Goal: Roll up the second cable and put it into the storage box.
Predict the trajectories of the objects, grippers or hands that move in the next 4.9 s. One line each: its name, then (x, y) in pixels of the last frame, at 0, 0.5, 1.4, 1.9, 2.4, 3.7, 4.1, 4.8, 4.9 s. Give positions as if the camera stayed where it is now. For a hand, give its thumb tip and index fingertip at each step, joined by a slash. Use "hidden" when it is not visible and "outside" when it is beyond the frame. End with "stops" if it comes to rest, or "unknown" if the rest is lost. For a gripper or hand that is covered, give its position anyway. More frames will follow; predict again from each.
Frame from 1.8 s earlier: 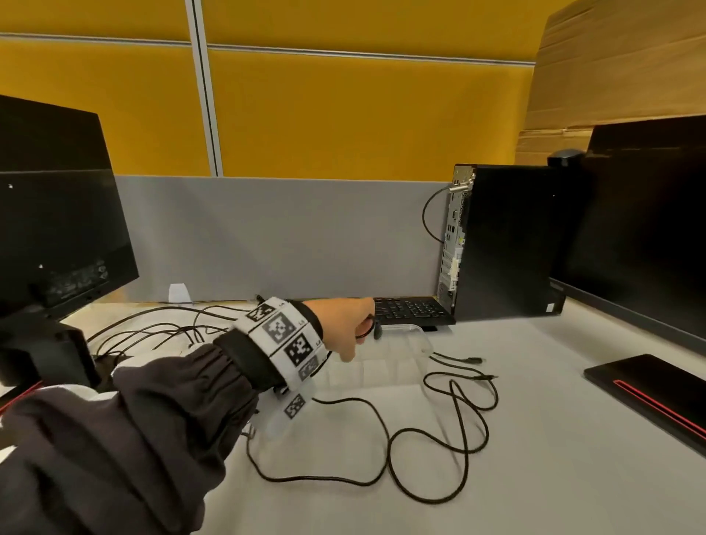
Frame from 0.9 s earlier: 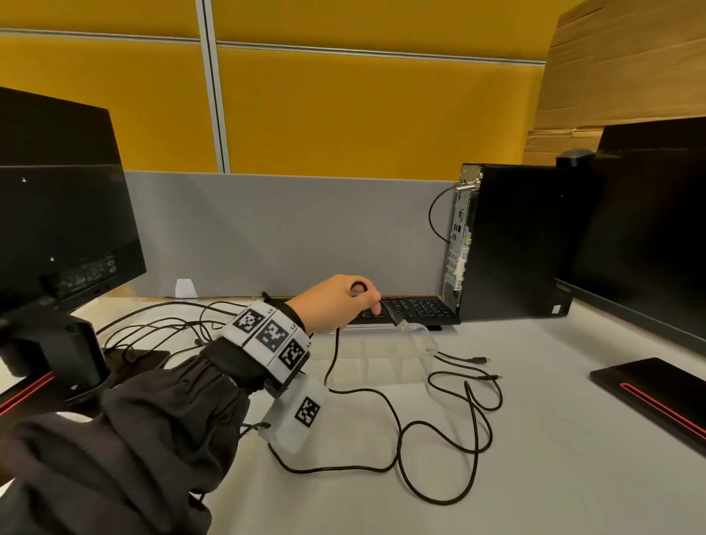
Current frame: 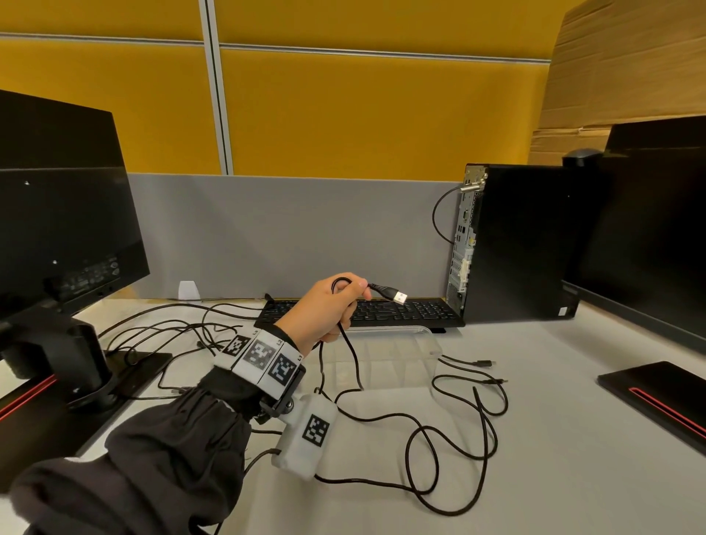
black USB cable: hidden hidden hidden hidden hidden (435, 330) (324, 322) (370, 284) (362, 292)

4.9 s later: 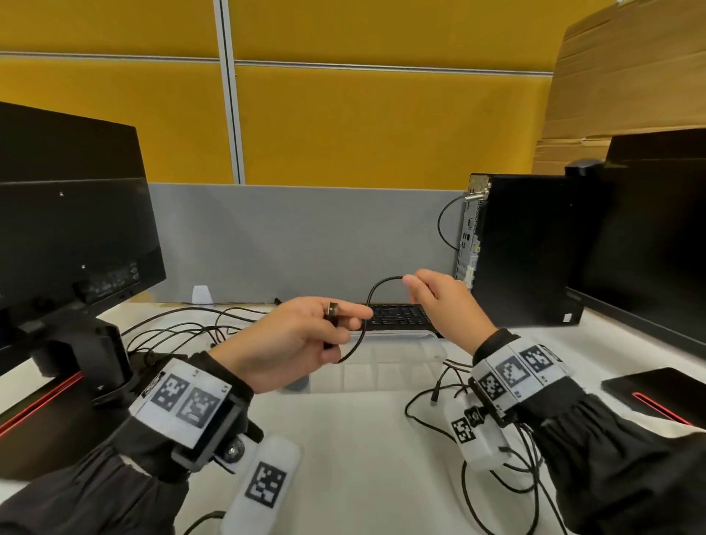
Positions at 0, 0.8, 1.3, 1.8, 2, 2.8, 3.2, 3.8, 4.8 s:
black USB cable: (371, 296) (375, 291) (327, 315) (335, 320) (335, 331) (388, 273) (333, 301) (340, 298) (341, 340)
left hand: (355, 344)/(373, 323) (344, 271)/(367, 304) (304, 256)/(337, 257) (311, 272)/(321, 275) (298, 274)/(306, 278) (354, 319)/(353, 358) (326, 249)/(365, 259) (327, 269)/(356, 275) (352, 307)/(375, 338)
right hand: (407, 274)/(417, 302) (386, 292)/(386, 307) (347, 346)/(344, 365) (359, 355)/(354, 374) (361, 360)/(362, 378) (422, 242)/(411, 263) (330, 363)/(328, 389) (343, 328)/(334, 348) (406, 282)/(406, 304)

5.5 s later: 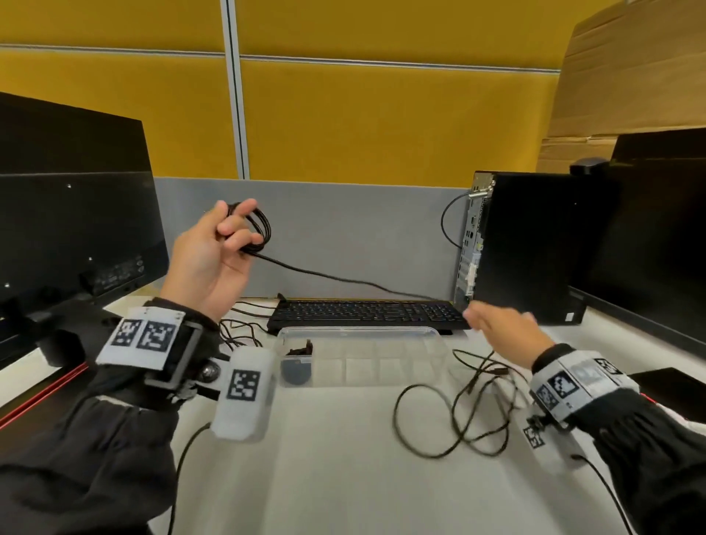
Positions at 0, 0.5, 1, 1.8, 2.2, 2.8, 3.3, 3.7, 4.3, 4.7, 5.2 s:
black USB cable: (263, 237) (237, 240) (335, 282) (335, 300) (335, 293) (340, 295) (335, 322) (348, 318) (341, 289) (339, 306) (325, 333)
left hand: (219, 203)/(251, 199) (194, 205)/(226, 202) (311, 241)/(345, 253) (341, 283)/(360, 294) (332, 264)/(355, 273) (340, 263)/(363, 279) (353, 287)/(366, 316) (349, 289)/(368, 304) (327, 269)/(344, 271) (329, 287)/(323, 297) (321, 327)/(314, 333)
right hand: (467, 312)/(473, 330) (478, 260)/(489, 277) (334, 353)/(348, 386) (350, 344)/(357, 370) (342, 325)/(343, 350) (357, 310)/(351, 332) (390, 287)/(384, 307) (391, 325)/(385, 341) (349, 330)/(345, 348) (351, 323)/(336, 321) (340, 324)/(330, 335)

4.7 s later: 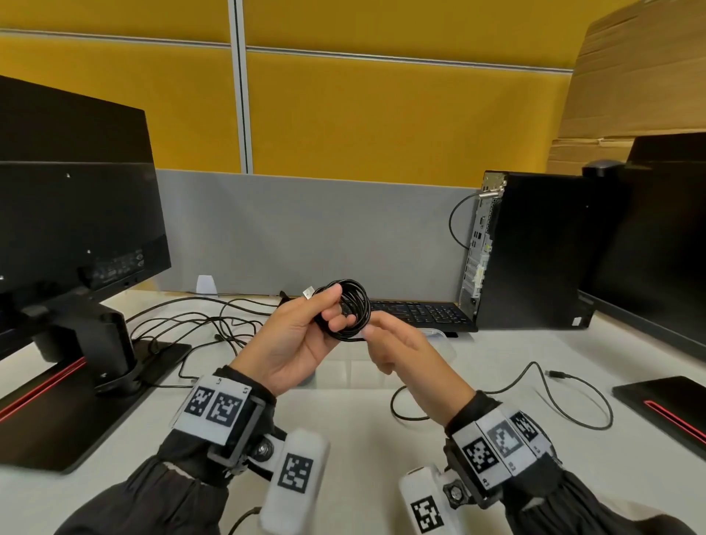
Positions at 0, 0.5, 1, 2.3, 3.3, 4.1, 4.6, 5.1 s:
black USB cable: (350, 307) (333, 334) (316, 319) (337, 338) (324, 327) (336, 331) (322, 330) (334, 323)
left hand: (340, 287)/(333, 298) (329, 328)/(321, 334) (301, 306)/(310, 327) (329, 323)/(335, 338) (323, 321)/(330, 329) (332, 322)/(334, 321) (319, 320)/(316, 316) (320, 318)/(327, 321)
right hand: (361, 325)/(346, 322) (348, 325)/(338, 337) (363, 313)/(368, 309) (333, 333)/(328, 305) (372, 286)/(374, 285) (354, 307)/(342, 318) (322, 331)/(319, 330) (346, 316)/(328, 322)

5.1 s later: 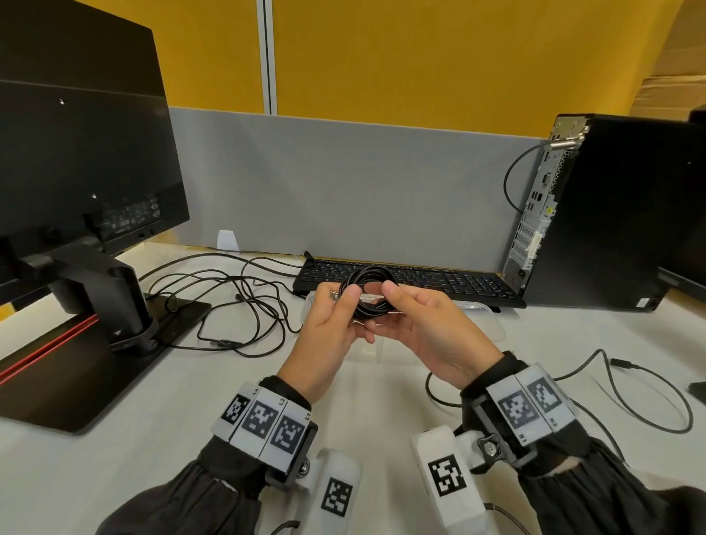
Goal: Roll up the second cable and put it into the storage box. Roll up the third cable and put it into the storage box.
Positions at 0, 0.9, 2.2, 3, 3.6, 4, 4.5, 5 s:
black USB cable: (370, 292) (362, 308) (354, 317) (363, 333) (369, 342) stops
thin black cable: (609, 381) (609, 381) (609, 381) (609, 381) (609, 381) (609, 381) (500, 387) (625, 297)
left hand: (353, 286)/(361, 290) (333, 303)/(335, 292) (350, 317)/(358, 316) (353, 328)/(354, 335) (364, 348)/(354, 339) (379, 343)/(379, 295) (462, 315)/(454, 336) (369, 270)/(356, 300)
right hand: (384, 285)/(362, 291) (357, 297)/(355, 298) (359, 310)/(361, 294) (370, 332)/(365, 329) (435, 284)/(425, 279) (513, 391)/(479, 353) (532, 297)/(525, 316) (659, 276)/(650, 278)

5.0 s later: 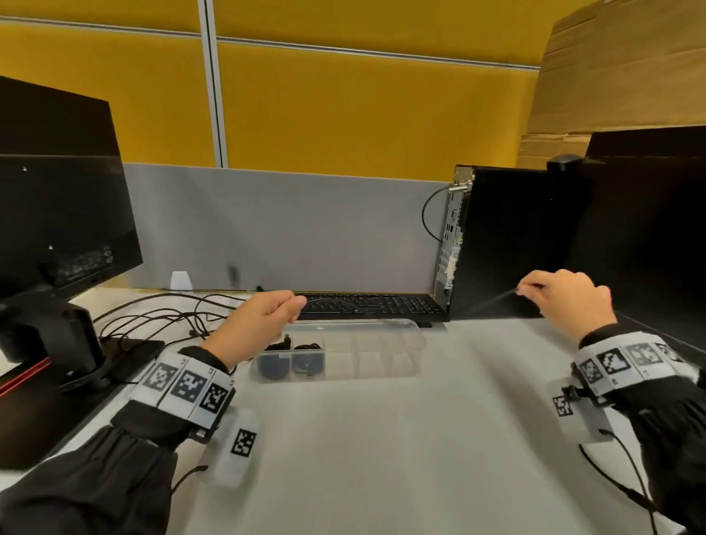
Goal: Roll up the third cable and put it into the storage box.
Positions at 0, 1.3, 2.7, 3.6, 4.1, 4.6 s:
thin black cable: (485, 302) (367, 290) (312, 315) (299, 331) (297, 341) (279, 339)
left hand: (302, 296)/(291, 322) (269, 302)/(268, 325) (293, 306)/(316, 339) (259, 286)/(292, 293) (300, 310)/(321, 348) (253, 285)/(281, 280)
right hand: (523, 286)/(520, 288) (401, 285)/(391, 296) (322, 309)/(311, 301) (325, 360)/(316, 363) (314, 288)/(314, 299) (294, 392)/(300, 400)

